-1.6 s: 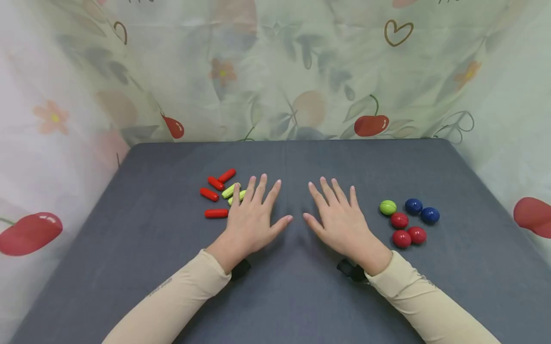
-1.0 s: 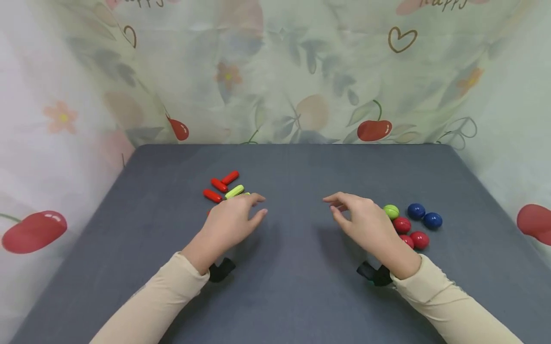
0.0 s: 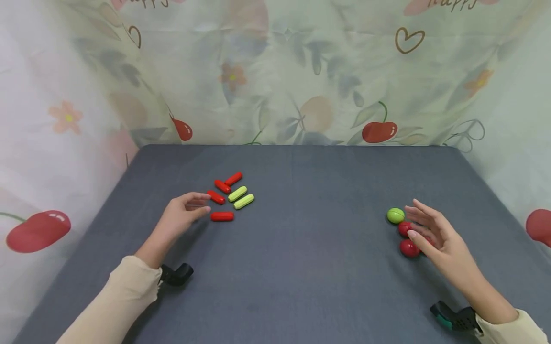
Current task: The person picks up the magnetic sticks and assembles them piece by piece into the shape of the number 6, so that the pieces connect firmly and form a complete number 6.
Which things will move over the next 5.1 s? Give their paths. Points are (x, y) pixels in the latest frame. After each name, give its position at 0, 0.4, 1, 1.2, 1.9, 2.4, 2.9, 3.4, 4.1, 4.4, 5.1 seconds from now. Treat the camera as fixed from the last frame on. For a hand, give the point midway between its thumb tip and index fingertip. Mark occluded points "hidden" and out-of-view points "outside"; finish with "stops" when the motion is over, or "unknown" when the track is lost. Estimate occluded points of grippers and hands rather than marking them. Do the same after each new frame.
red magnetic ball: (409, 248) (409, 248) (409, 248) (403, 256) stops
left hand: (213, 202) (222, 209) (224, 213) stops
right hand: (406, 216) (402, 230) (395, 242) (391, 249) stops

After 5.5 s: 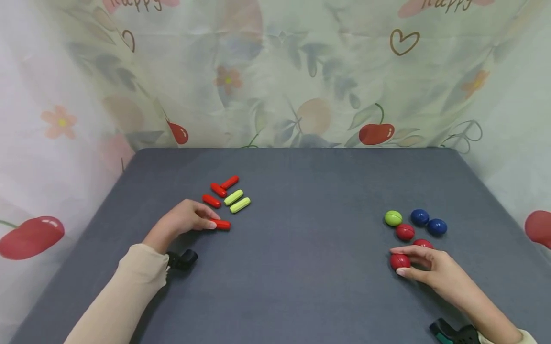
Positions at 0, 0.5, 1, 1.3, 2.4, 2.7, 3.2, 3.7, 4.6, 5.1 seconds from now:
red magnetic stick: (220, 225) (261, 206) (285, 215) (287, 219) stops
red magnetic ball: (399, 262) (400, 262) (400, 262) (400, 262) (400, 261) (398, 260) (378, 241) (359, 224) (313, 213) (307, 217)
left hand: (222, 221) (259, 204) (281, 213) (283, 217) stops
right hand: (388, 255) (387, 255) (387, 255) (387, 255) (387, 256) (385, 255) (367, 236) (348, 221) (307, 211) (301, 215)

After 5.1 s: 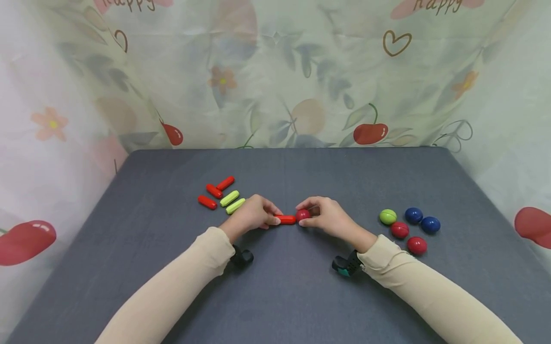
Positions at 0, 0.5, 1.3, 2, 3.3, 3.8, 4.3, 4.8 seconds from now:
right hand: (298, 215) (297, 215) (295, 217) (295, 218) (301, 212) (331, 209) (363, 212) (402, 219)

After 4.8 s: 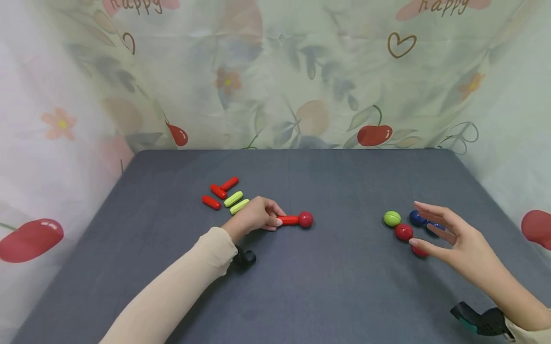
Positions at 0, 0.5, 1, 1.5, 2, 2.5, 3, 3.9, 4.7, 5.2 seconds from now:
red magnetic ball: (420, 249) (420, 249) (420, 249) (421, 248) (422, 247) (420, 233) (403, 221) (341, 234) (299, 256) (296, 255)
right hand: (406, 220) (426, 236) (416, 242) (412, 245) (414, 244) (411, 230) (394, 220) (334, 232) (295, 254) (292, 254)

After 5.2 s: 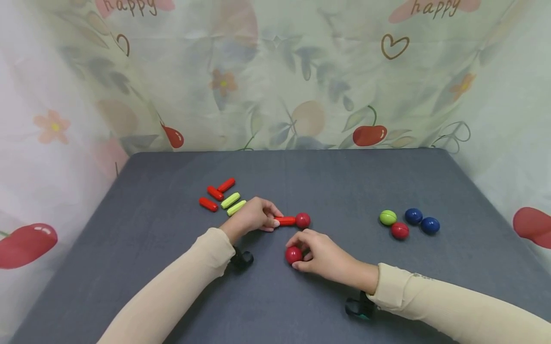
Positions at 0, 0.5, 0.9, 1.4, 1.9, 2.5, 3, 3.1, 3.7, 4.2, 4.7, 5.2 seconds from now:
right hand: (290, 254) (288, 253) (288, 252) (288, 252) (289, 247) (299, 204) (298, 214) (297, 216) stops

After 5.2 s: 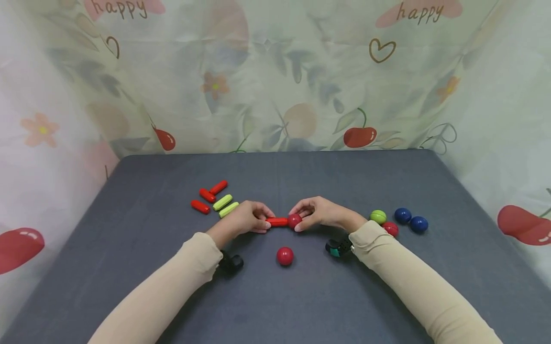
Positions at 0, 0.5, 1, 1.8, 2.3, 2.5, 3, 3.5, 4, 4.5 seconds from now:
red magnetic ball: (285, 256) (285, 256) (285, 256) (285, 256) (285, 255) (285, 254) (269, 229) (256, 221) stops
left hand: (273, 219) (276, 219) (287, 245) (291, 254) (290, 254) (289, 252) (273, 226) (262, 218) stops

